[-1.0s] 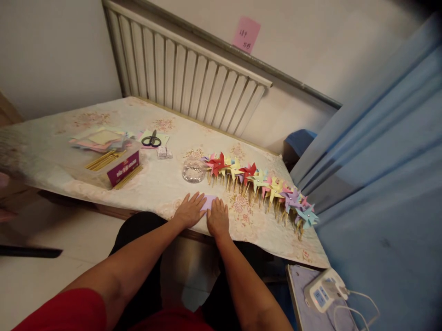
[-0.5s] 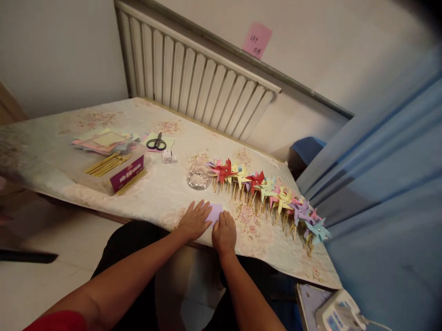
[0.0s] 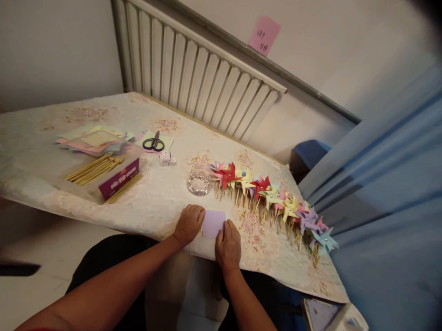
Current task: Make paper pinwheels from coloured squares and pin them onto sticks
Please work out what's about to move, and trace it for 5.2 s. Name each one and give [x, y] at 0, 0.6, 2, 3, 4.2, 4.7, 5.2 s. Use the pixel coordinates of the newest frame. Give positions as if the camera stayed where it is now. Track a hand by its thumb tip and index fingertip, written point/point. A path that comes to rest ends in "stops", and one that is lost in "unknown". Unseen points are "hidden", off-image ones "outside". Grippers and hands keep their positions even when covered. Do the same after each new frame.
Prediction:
purple paper square: [213, 224] [191, 208] stops
round clear container of pins: [200, 183] [198, 183] [192, 191] stops
left hand: [205, 211]/[205, 213] [183, 188]/[187, 192] [175, 187]/[179, 188] stops
right hand: [222, 231]/[224, 221] [208, 193]/[207, 188] [198, 198]/[197, 201] [195, 197]/[196, 200] [192, 197]/[193, 199] [191, 197]/[192, 199] [189, 198]/[189, 198]

